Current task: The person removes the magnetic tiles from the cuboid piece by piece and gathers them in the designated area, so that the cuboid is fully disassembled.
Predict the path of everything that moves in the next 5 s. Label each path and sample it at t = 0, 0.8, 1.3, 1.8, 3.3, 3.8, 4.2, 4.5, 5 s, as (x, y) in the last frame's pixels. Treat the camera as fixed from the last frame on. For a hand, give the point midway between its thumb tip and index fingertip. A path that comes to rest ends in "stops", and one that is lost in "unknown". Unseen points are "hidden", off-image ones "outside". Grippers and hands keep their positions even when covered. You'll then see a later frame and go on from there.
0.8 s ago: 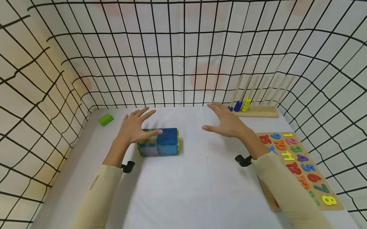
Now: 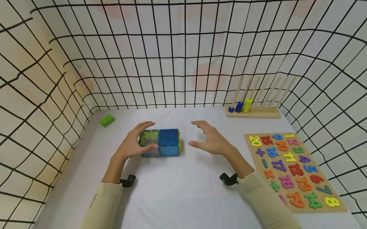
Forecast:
blue square magnetic tile: (169, 137) (169, 137) (169, 137) (168, 136) (189, 124) (188, 125) (185, 124) stops
left hand: (159, 134) (156, 137) (156, 137) (156, 137) (151, 139) stops
right hand: (193, 132) (178, 135) (173, 136) (171, 137) (192, 125) (190, 125) (188, 126) (188, 125) (192, 125)

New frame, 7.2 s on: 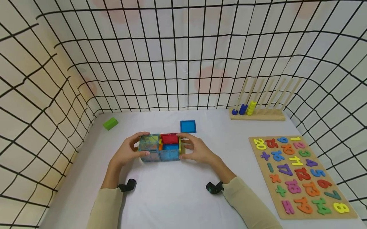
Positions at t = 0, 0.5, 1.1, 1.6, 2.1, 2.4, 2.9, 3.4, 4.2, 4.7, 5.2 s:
yellow square magnetic tile: (180, 146) (182, 146) (193, 142) (202, 131) (206, 126) stops
right hand: (181, 146) (182, 145) (192, 141) (203, 132) (208, 127) (209, 128) (208, 127) (209, 125) (196, 140) (189, 145) (186, 149)

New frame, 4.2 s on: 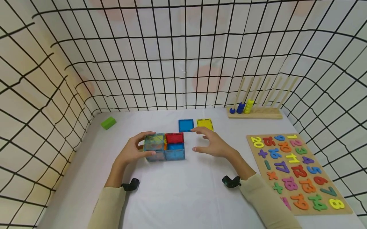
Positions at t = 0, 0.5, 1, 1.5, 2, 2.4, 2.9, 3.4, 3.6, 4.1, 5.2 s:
translucent light blue magnetic tile: (174, 155) (174, 155) (174, 155) (174, 155) (174, 155) (175, 154) (179, 148) (193, 142) (201, 135) (219, 123) (224, 125)
right hand: (194, 139) (188, 144) (184, 148) (182, 151) (178, 153) (179, 152) (185, 144) (198, 136) (205, 132) (223, 121) (231, 121)

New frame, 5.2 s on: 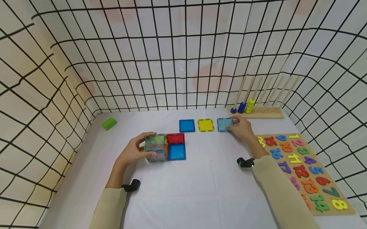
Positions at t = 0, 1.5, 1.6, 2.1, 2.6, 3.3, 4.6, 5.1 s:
multicolored magnetic tile cuboid: (157, 149) (158, 151) (158, 151) (158, 151) (158, 151) (158, 151) (149, 154) (147, 154)
red square magnetic tile: (175, 138) (175, 138) (175, 138) (175, 138) (175, 138) (176, 141) (189, 139) (188, 142)
blue square magnetic tile: (177, 152) (177, 152) (177, 152) (177, 152) (177, 152) (177, 152) (168, 158) (166, 157)
left hand: (159, 143) (160, 144) (160, 144) (160, 144) (160, 144) (160, 144) (151, 147) (148, 147)
right hand: (232, 121) (206, 132) (203, 133) (191, 136) (186, 136) (182, 137) (195, 133) (192, 141)

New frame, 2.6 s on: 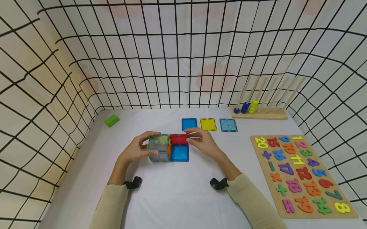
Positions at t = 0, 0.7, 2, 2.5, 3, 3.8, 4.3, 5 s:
multicolored magnetic tile cuboid: (160, 149) (160, 149) (151, 152) (149, 152) (149, 151) stops
red square magnetic tile: (179, 139) (179, 139) (192, 138) (191, 141) stops
blue square magnetic tile: (180, 153) (180, 153) (172, 156) (169, 156) (169, 155) stops
left hand: (162, 143) (163, 143) (153, 145) (151, 145) stops
right hand: (188, 135) (184, 136) (198, 132) (195, 140) (194, 142) (196, 141) (188, 144) (175, 148)

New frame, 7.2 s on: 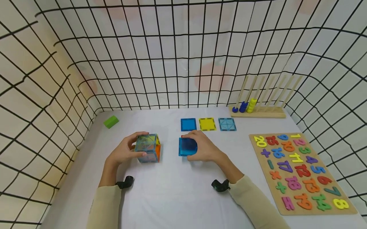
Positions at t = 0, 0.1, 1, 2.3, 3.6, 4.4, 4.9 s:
multicolored magnetic tile cuboid: (148, 149) (148, 149) (148, 149) (158, 148) (159, 150) stops
blue square magnetic tile: (188, 147) (191, 146) (211, 142) stops
translucent light blue magnetic tile: (146, 143) (146, 143) (146, 143) (146, 143) (146, 143) (155, 142) (158, 142)
right hand: (187, 147) (190, 146) (211, 143) (192, 140) (168, 141) stops

